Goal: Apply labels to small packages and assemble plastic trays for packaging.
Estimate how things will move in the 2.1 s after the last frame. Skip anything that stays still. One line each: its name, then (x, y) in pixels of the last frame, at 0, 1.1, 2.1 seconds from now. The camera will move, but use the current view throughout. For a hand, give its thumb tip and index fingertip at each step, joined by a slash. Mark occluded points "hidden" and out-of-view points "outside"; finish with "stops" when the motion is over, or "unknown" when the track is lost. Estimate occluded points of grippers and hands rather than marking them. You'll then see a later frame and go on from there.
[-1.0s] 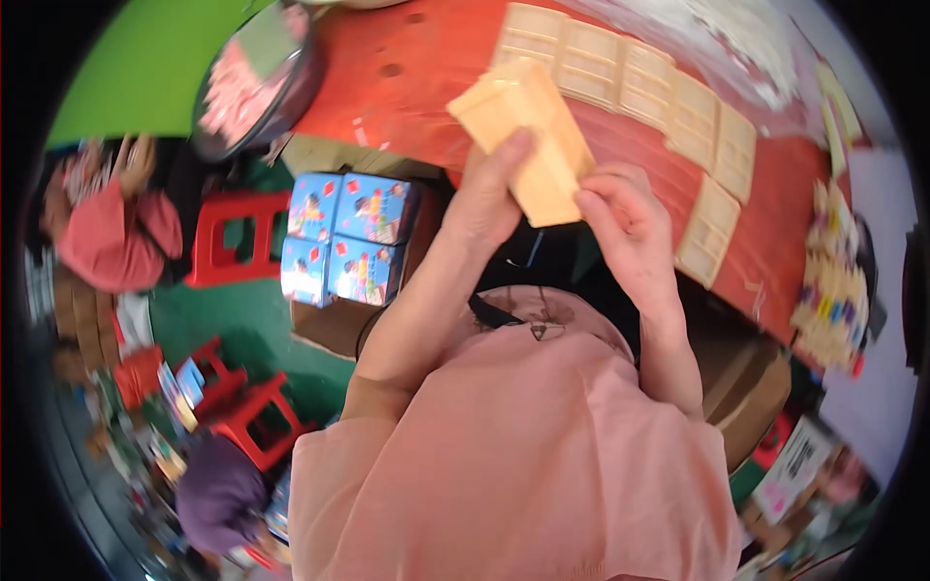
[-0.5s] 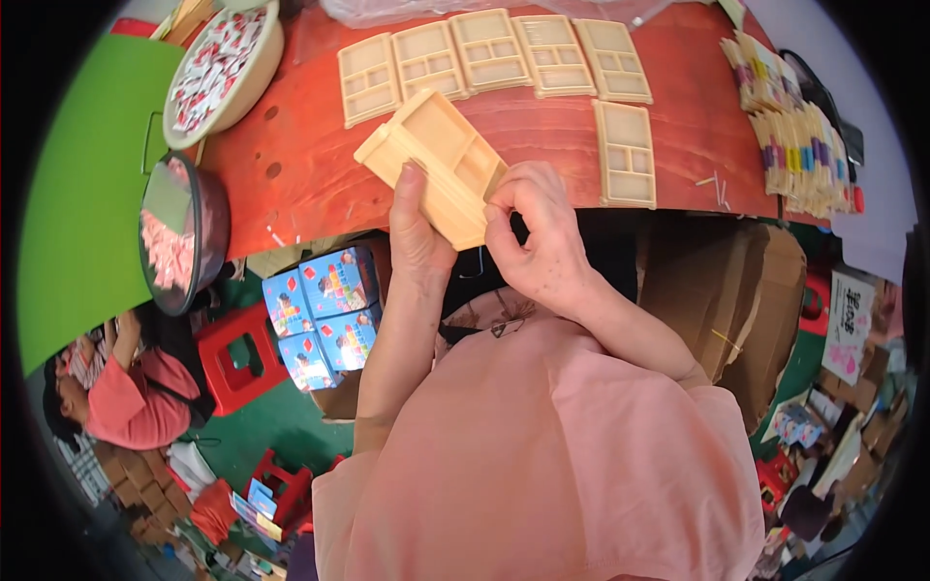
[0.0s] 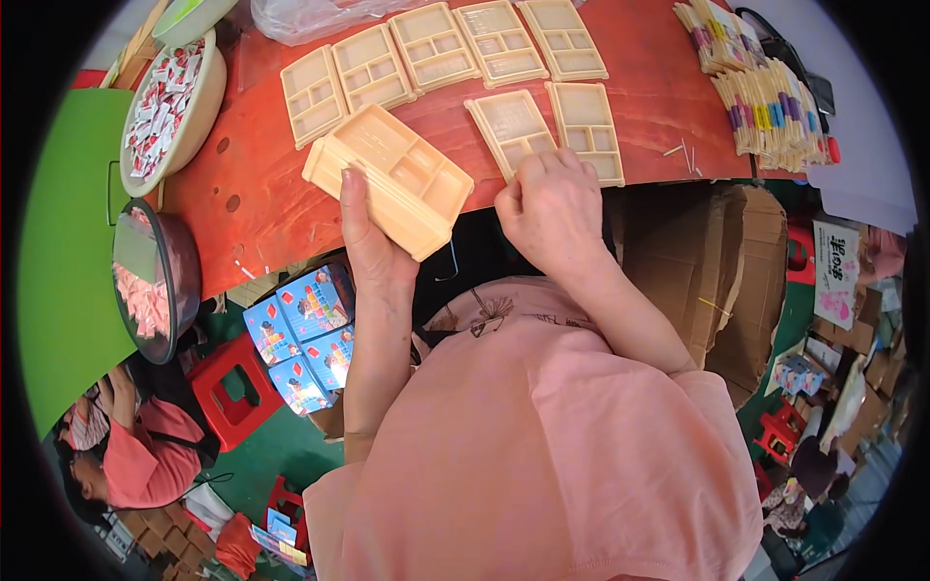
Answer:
stack of beige plastic trays: (388, 180) (341, 213) (321, 236)
beige plastic compartment tray: hidden (410, 155) (433, 150)
left hand: (340, 169)/(367, 144) (311, 204)/(331, 178) (301, 234)/(318, 205)
right hand: (519, 183)/(526, 185) (446, 206)/(453, 205) (380, 250)/(384, 246)

